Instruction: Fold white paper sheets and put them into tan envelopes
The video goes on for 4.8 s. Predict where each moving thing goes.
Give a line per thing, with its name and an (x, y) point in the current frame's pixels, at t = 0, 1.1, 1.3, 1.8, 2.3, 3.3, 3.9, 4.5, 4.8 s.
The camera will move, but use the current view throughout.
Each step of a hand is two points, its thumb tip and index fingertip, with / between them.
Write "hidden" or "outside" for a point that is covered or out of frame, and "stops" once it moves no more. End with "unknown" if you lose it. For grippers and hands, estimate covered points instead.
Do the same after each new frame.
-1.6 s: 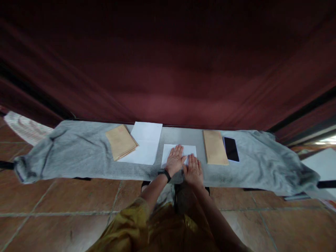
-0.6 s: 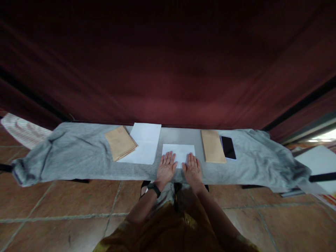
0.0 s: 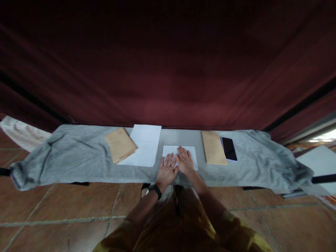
left hand: (177, 167)/(177, 158) (180, 168)/(178, 157) (180, 168)/(178, 157) (179, 168)/(178, 158) (186, 162)/(184, 153) (180, 169)/(178, 159) (179, 170)/(177, 160) (177, 167)/(174, 157) (167, 156)/(164, 151)
right hand: (176, 157)/(178, 149) (191, 163)/(196, 155) (189, 168)/(192, 158) (183, 175)/(187, 165) (184, 176)/(187, 165) (186, 177)/(188, 166) (179, 165)/(177, 158) (186, 161)/(189, 153) (188, 162)/(191, 153)

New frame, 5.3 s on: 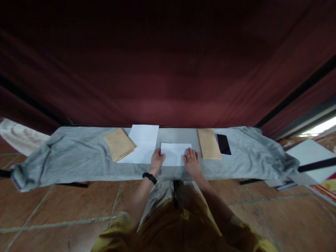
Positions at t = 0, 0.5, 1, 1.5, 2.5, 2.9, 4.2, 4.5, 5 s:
left hand: (164, 155)/(164, 151) (162, 156)/(160, 149) (180, 156)/(178, 149) (178, 158)/(177, 149) (178, 158)/(177, 149) (173, 159)/(169, 150) (173, 154)/(173, 146) (173, 153)/(172, 146) (163, 154)/(161, 149)
right hand: (184, 157)/(186, 150) (178, 151)/(178, 145) (181, 151)/(181, 144) (185, 151)/(187, 144) (183, 157)/(185, 149) (183, 157)/(185, 149) (176, 153)/(178, 146) (181, 154)/(184, 147) (188, 162)/(192, 154)

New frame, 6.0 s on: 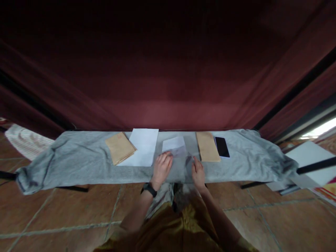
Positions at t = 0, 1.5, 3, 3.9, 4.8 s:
left hand: (171, 160)/(173, 159) (165, 162)/(166, 164) (176, 163)/(176, 154) stops
right hand: (193, 165)/(193, 157) (188, 163)/(184, 163) (180, 158)/(178, 151) (178, 159)/(180, 151) (173, 157)/(174, 151)

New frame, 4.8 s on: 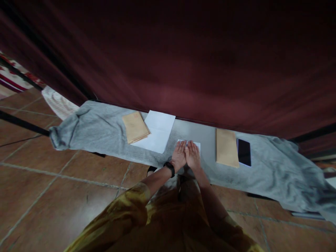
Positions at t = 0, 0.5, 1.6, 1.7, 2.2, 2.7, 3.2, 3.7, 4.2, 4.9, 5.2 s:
left hand: (187, 155)/(189, 145) (189, 154)/(189, 145) (182, 147)/(182, 140) (181, 146)/(182, 140) (182, 144)/(183, 143) (186, 154)/(190, 154) (182, 159)/(187, 154) (191, 158)/(191, 148) (192, 160)/(191, 149) (190, 159)/(192, 150) (186, 155)/(186, 146)
right hand: (187, 149)/(188, 143) (192, 153)/(195, 145) (194, 153)/(198, 145) (194, 153)/(198, 145) (196, 154)/(198, 147) (214, 156)/(213, 150) (193, 155)/(192, 147) (193, 154)/(195, 146) (198, 155)/(199, 147) (192, 155)/(193, 147) (192, 154)/(196, 146)

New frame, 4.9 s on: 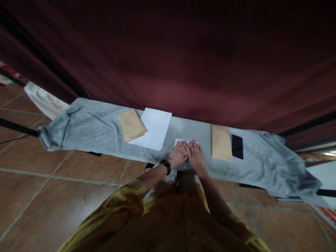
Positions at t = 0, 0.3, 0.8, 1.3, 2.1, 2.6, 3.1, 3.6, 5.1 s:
tan envelope: (132, 125) (132, 125) (132, 125) (132, 125) (132, 125) (132, 125) (130, 124) (131, 125) (172, 157)
left hand: (187, 156)/(189, 146) (183, 152)/(183, 143) (182, 148)/(181, 138) (183, 150)/(182, 141) (180, 149)/(177, 140) (177, 151)/(175, 142) (138, 138)/(139, 133) (135, 139)/(132, 140) (176, 172)/(184, 150)
right hand: (189, 151)/(189, 144) (189, 150)/(193, 143) (191, 151)/(196, 144) (192, 150)/(195, 143) (192, 152)/(196, 143) (196, 154)/(200, 145) (187, 156)/(188, 148) (187, 156)/(187, 148) (190, 160)/(185, 158)

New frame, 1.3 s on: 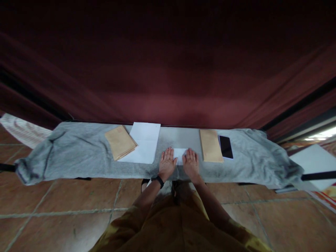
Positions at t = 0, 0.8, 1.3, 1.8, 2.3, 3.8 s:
tan envelope: (120, 141) (120, 141) (120, 141) (119, 141) (120, 142) (164, 168)
left hand: (175, 159)/(173, 150) (172, 159)/(168, 150) (169, 162)/(167, 153) (127, 154)/(128, 150) (124, 156)/(122, 158) (170, 183)/(175, 159)
right hand: (184, 157)/(186, 150) (184, 159)/(187, 150) (188, 161)/(190, 151) (180, 165)/(179, 157) (180, 165)/(179, 157) (182, 168)/(177, 167)

